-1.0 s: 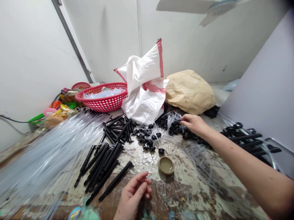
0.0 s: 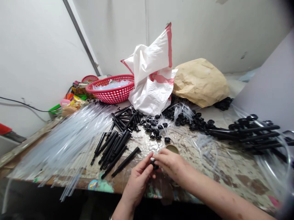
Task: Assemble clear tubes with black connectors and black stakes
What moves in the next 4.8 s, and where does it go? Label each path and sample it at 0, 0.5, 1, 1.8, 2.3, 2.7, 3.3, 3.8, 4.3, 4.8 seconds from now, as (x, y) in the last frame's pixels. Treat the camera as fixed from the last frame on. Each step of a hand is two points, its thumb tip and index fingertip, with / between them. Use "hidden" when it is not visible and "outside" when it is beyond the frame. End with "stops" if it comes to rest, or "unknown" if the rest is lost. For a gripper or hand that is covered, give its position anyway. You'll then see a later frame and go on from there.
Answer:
round black connector: (155, 164) (150, 162) (151, 163) (151, 165) (150, 166) (150, 133) hidden hidden hidden hidden
short clear tube: hidden (176, 153) (177, 151) (155, 163) (153, 164) (156, 134) hidden hidden hidden hidden
black plastic stake: hidden hidden hidden hidden hidden hidden hidden (129, 125) (149, 123) (151, 168)
left hand: (152, 165)/(152, 153) (147, 160)/(150, 153) (151, 165)/(152, 155) (147, 163)/(153, 158) (147, 163)/(153, 161) (140, 157)/(148, 152) (148, 160)/(152, 156) (145, 161)/(150, 157) (145, 160)/(149, 156) (151, 166)/(155, 157)
right hand: (158, 159)/(154, 160) (179, 150)/(176, 153) (179, 150)/(180, 152) (159, 161)/(156, 162) (153, 163)/(154, 168) (159, 138)/(153, 137) (148, 126)/(145, 126) (132, 125)/(127, 127) (152, 118)/(153, 117) (154, 168)/(146, 158)

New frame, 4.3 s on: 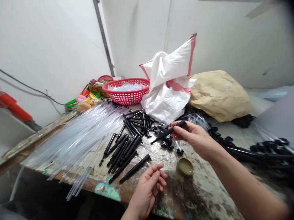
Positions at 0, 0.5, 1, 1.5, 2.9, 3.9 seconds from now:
black plastic stake: (169, 132) (167, 182) (161, 184) (161, 185) (159, 189) (160, 182)
short clear tube: hidden hidden hidden (207, 153) (172, 166) (168, 169)
left hand: (160, 172)/(163, 166) (167, 180)/(170, 169) (163, 172)/(165, 164) (166, 173)/(168, 166) (161, 171)/(164, 168) (164, 174)/(168, 182)
right hand: (175, 127)/(172, 126) (171, 182)/(162, 169) (217, 153)/(210, 152) (208, 155)/(206, 156) (179, 168)/(175, 168) (171, 170)/(171, 179)

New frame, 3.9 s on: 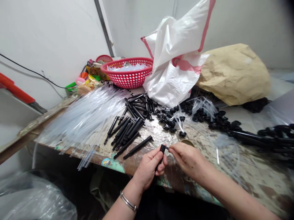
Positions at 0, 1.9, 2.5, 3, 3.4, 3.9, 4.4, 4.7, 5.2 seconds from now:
round black connector: hidden (202, 112) (163, 145) (163, 145) (162, 145) (163, 145) (165, 147) (164, 148) (165, 150)
short clear tube: hidden hidden hidden (210, 98) (203, 128) (192, 144) (178, 147) (171, 147) (170, 149)
left hand: (164, 152)/(168, 159) (164, 145)/(163, 140) (162, 143)/(163, 138) (161, 141)/(163, 138) (160, 141)/(163, 138) (161, 143)/(163, 138) (165, 147)/(166, 140) (162, 145)/(166, 140) (162, 143)/(168, 146)
right hand: (171, 150)/(171, 157) (200, 114)/(200, 112) (195, 116)/(190, 116) (211, 98)/(208, 98) (211, 131)/(200, 129) (198, 142)/(197, 149) (186, 147)/(182, 148) (176, 145)/(171, 146) (173, 147)/(170, 151)

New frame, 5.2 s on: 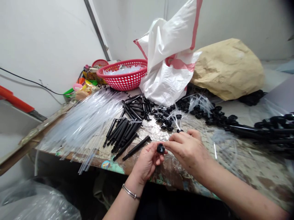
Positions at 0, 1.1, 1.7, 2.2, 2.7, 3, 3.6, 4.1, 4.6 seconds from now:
black plastic stake: hidden hidden (147, 109) (157, 152) (153, 151) (153, 148) (154, 152) (155, 157) (157, 156)
short clear tube: hidden hidden hidden hidden hidden hidden (221, 124) (208, 138) (190, 140)
left hand: (158, 143)/(164, 144) (155, 142)/(160, 141) (151, 140)/(157, 138) (156, 143)/(157, 138) (158, 142)/(156, 134) (156, 141)/(155, 133) (159, 141)/(157, 132) (161, 143)/(158, 133) (159, 143)/(163, 141)
right hand: (168, 145)/(166, 150) (151, 112)/(151, 112) (159, 114)/(161, 122) (168, 177)/(165, 166) (206, 118)/(198, 121) (199, 105)/(201, 104) (226, 125)/(221, 127) (209, 137)/(207, 136) (195, 141)/(190, 141)

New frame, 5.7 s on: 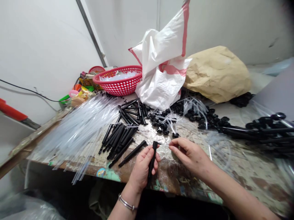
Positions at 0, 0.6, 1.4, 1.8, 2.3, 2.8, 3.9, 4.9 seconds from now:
black plastic stake: (152, 161) (153, 161) (156, 156) (154, 156) (154, 153) (155, 152) hidden (158, 112)
short clear tube: (165, 145) (163, 144) (162, 146) (161, 146) (161, 146) (158, 144) hidden hidden
black plastic stake: hidden hidden hidden hidden hidden hidden (141, 117) (167, 152)
left hand: (154, 148)/(160, 147) (154, 149)/(160, 154) (157, 150)/(161, 153) (155, 150)/(159, 157) (155, 149)/(160, 150) (154, 148)/(159, 149) (156, 151)/(161, 147) (139, 143)/(146, 136)
right hand: (172, 147)/(170, 149) (168, 147)/(164, 149) (165, 146)/(164, 152) (166, 147)/(163, 149) (165, 148)/(168, 153) (160, 146)/(166, 152) (142, 125)/(145, 126) (183, 157)/(187, 166)

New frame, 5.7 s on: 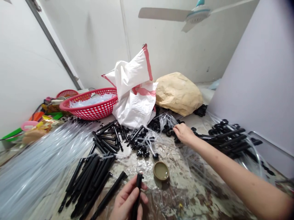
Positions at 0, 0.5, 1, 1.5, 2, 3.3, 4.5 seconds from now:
black plastic stake: (137, 196) (134, 194) (135, 203) (137, 204) (133, 205) (130, 209) (135, 152)
short clear tube: hidden (181, 125) (166, 167) (164, 169) (143, 177) (138, 179) (141, 135)
left hand: (140, 189)/(141, 177) (137, 183)/(136, 169) (137, 185)/(138, 172) (139, 186)/(141, 183) (134, 185)/(138, 176) (133, 187)/(139, 181) (126, 186)/(131, 171)
right hand: (173, 129)/(172, 131) (182, 126)/(181, 129) (172, 166)/(169, 168) (168, 169)/(166, 171) (149, 179)/(145, 178) (143, 180)/(141, 182) (143, 138)/(143, 140)

